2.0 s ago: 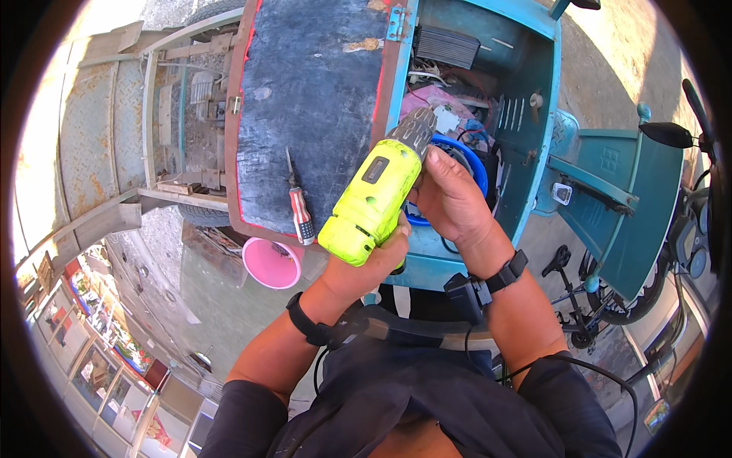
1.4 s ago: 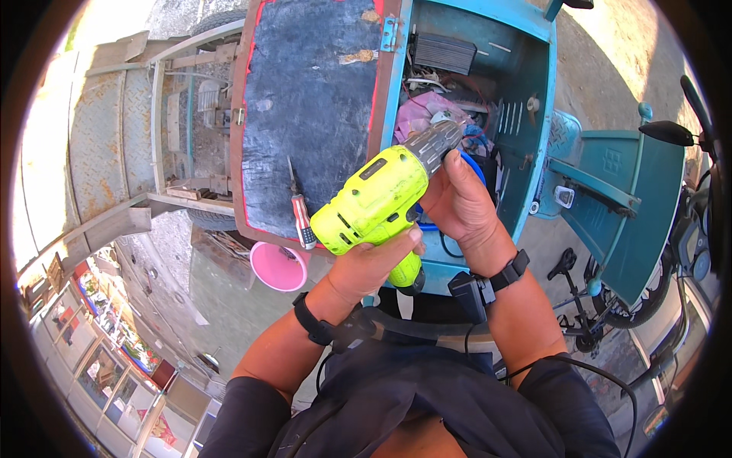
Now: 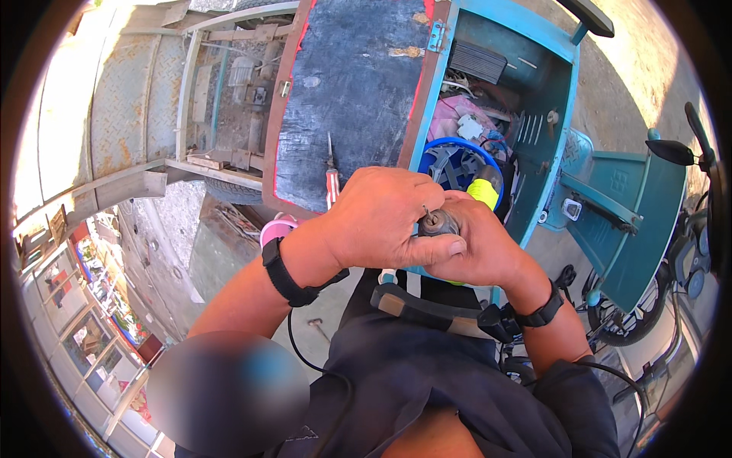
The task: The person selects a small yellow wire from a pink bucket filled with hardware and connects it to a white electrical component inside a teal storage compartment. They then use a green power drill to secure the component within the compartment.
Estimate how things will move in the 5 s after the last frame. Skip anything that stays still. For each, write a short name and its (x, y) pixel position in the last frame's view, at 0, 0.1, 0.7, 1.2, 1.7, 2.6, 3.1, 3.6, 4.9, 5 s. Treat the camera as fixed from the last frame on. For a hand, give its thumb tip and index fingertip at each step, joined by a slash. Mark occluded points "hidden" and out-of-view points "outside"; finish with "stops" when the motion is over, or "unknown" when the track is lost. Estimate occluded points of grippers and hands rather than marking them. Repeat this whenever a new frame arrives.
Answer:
green cordless power drill: (453, 232) (453, 233) (455, 221) (446, 236) (435, 212) (447, 226) (441, 209) stops
short thin drill bit: (427, 212) (425, 213) (430, 202) (421, 219) (402, 194) (413, 203) (406, 183) (399, 185) (399, 171) (399, 169)
left hand: (457, 251)/(413, 215) (457, 249)/(412, 218) (442, 241)/(426, 204) (436, 258)/(437, 212) (437, 222)/(414, 191) (429, 241)/(437, 199) (434, 222)/(424, 193) (421, 219)/(419, 193) (421, 196)/(409, 184) (417, 191)/(409, 182)
right hand: (425, 259)/(429, 240) (421, 257)/(429, 242) (423, 243)/(426, 229) (423, 261)/(421, 240) (407, 225)/(422, 213) (424, 246)/(418, 229) (415, 231)/(420, 216) (411, 229)/(420, 217) (409, 216)/(417, 204) (411, 216)/(419, 206)

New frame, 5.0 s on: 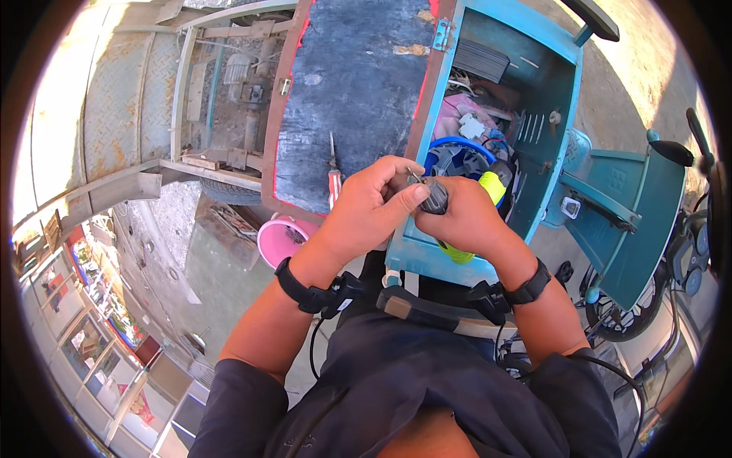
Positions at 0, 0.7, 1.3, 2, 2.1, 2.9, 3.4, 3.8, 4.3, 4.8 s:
green cordless power drill: (450, 214) (455, 247) (443, 245) (436, 288) (432, 298) (430, 304) stops
short thin drill bit: (412, 173) (356, 139) (354, 146) stops
brass-colored drill bit: hidden (353, 138) (411, 181) (412, 192) (412, 202) (407, 213) stops
left hand: (427, 194)/(418, 184) (359, 144)/(347, 145) (396, 166)/(406, 171) (413, 196)/(415, 205) (413, 205)/(415, 216) (406, 217)/(409, 227) stops
right hand: (419, 219)/(427, 208) (445, 226)/(425, 203) (424, 229)/(415, 213) (409, 240)/(399, 240) (417, 236)/(396, 246) (418, 243)/(398, 246) (421, 243)/(400, 241) (421, 242)/(400, 246) (413, 246)/(401, 246) (415, 242)/(400, 244)

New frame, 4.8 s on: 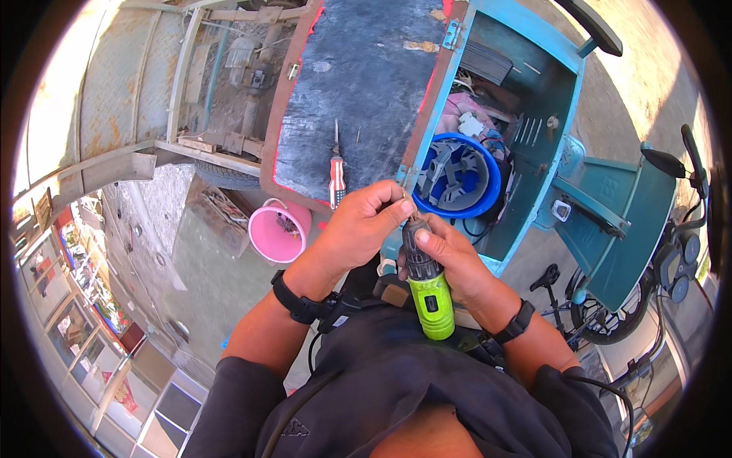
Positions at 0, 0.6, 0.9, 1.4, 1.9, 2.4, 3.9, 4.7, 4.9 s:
green cordless power drill: (429, 291) (435, 291) (438, 293) (441, 296) (443, 297) (457, 287) (470, 255) (505, 235) (510, 219)
brass-colored drill bit: (406, 200) (415, 201) (420, 203) (425, 204) (426, 206) (419, 234) (420, 239) (478, 233) (496, 212)
left hand: (408, 203)/(408, 214) (416, 202)/(416, 213) (422, 206)/(422, 216) (427, 210)/(426, 219) (430, 212)/(427, 219) (449, 248)/(410, 248) (465, 258)/(418, 254) (516, 251)/(482, 239) (524, 240)/(491, 223)
right hand: (419, 229)/(401, 231) (422, 231)/(408, 238) (433, 231)/(410, 230) (432, 238)/(413, 238) (437, 242)/(419, 245) (413, 260)/(437, 219) (443, 253)/(460, 250) (478, 262)/(487, 245) (489, 239)/(497, 226)

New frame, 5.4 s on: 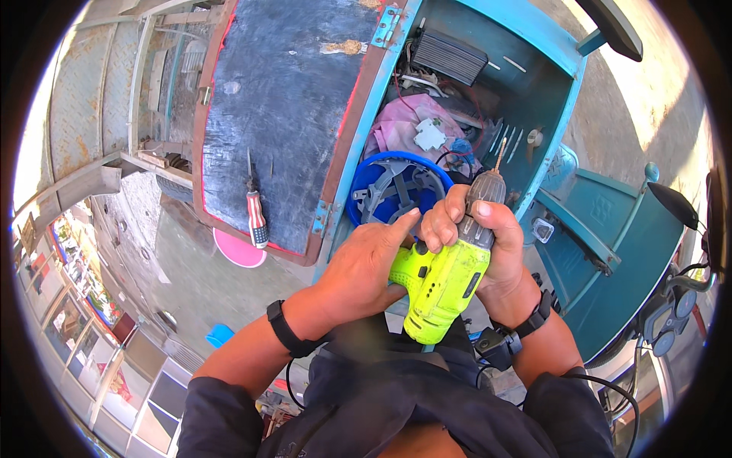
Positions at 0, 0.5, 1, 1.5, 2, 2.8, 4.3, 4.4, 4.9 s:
green cordless power drill: (448, 275) (257, 112) (263, 111) (259, 109) (256, 111) (250, 110) (258, 121) stops
brass-colored drill bit: (501, 155) (295, 15) (318, 30) (316, 31) (314, 33) (311, 31) hidden hidden hidden
white circuit breaker: (429, 134) (431, 136) (431, 135) (450, 66) (460, 25) (470, 25) (476, 16) stops
left hand: (402, 287)/(416, 214) (312, 137)/(317, 131) (303, 137)/(302, 112) (290, 133)/(289, 99) (288, 135)/(288, 102) (284, 133)/(281, 101) (273, 120)/(285, 97) (272, 122)/(291, 112) (271, 123)/(287, 106)
right hand: (482, 207)/(456, 215) (442, 151)/(447, 131) (436, 150)/(441, 123) (462, 72)/(465, 64) (467, 31)/(465, 33) (486, 30)/(500, 36) (480, 28)/(489, 10) stops

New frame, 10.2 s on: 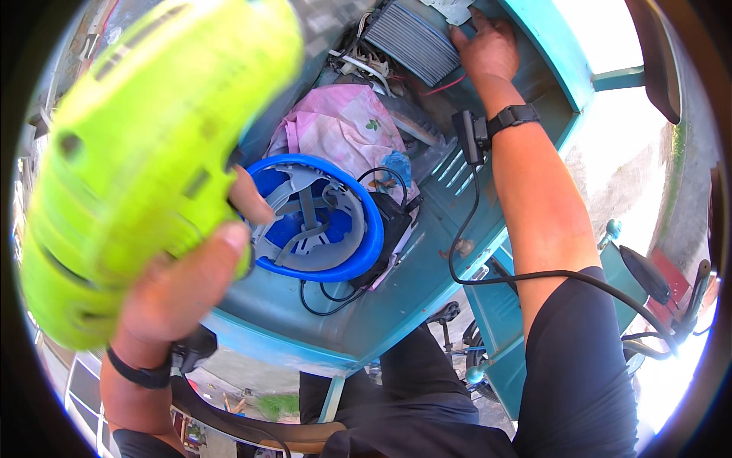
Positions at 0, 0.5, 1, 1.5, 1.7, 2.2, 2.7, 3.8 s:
green cordless power drill: (154, 155) (423, 54) (429, 28) (430, 22) (441, 19) (450, 20) (444, 38) (434, 10)
white circuit breaker: (451, 9) outside outside hidden hidden hidden outside hidden
left hand: (233, 229)/(232, 151) (422, 104)/(418, 78) (433, 68)/(433, 58) (434, 62)/(435, 51) (442, 59)/(441, 48) (441, 54)/(431, 36) (445, 65)/(432, 47) (467, 53)/(456, 46)

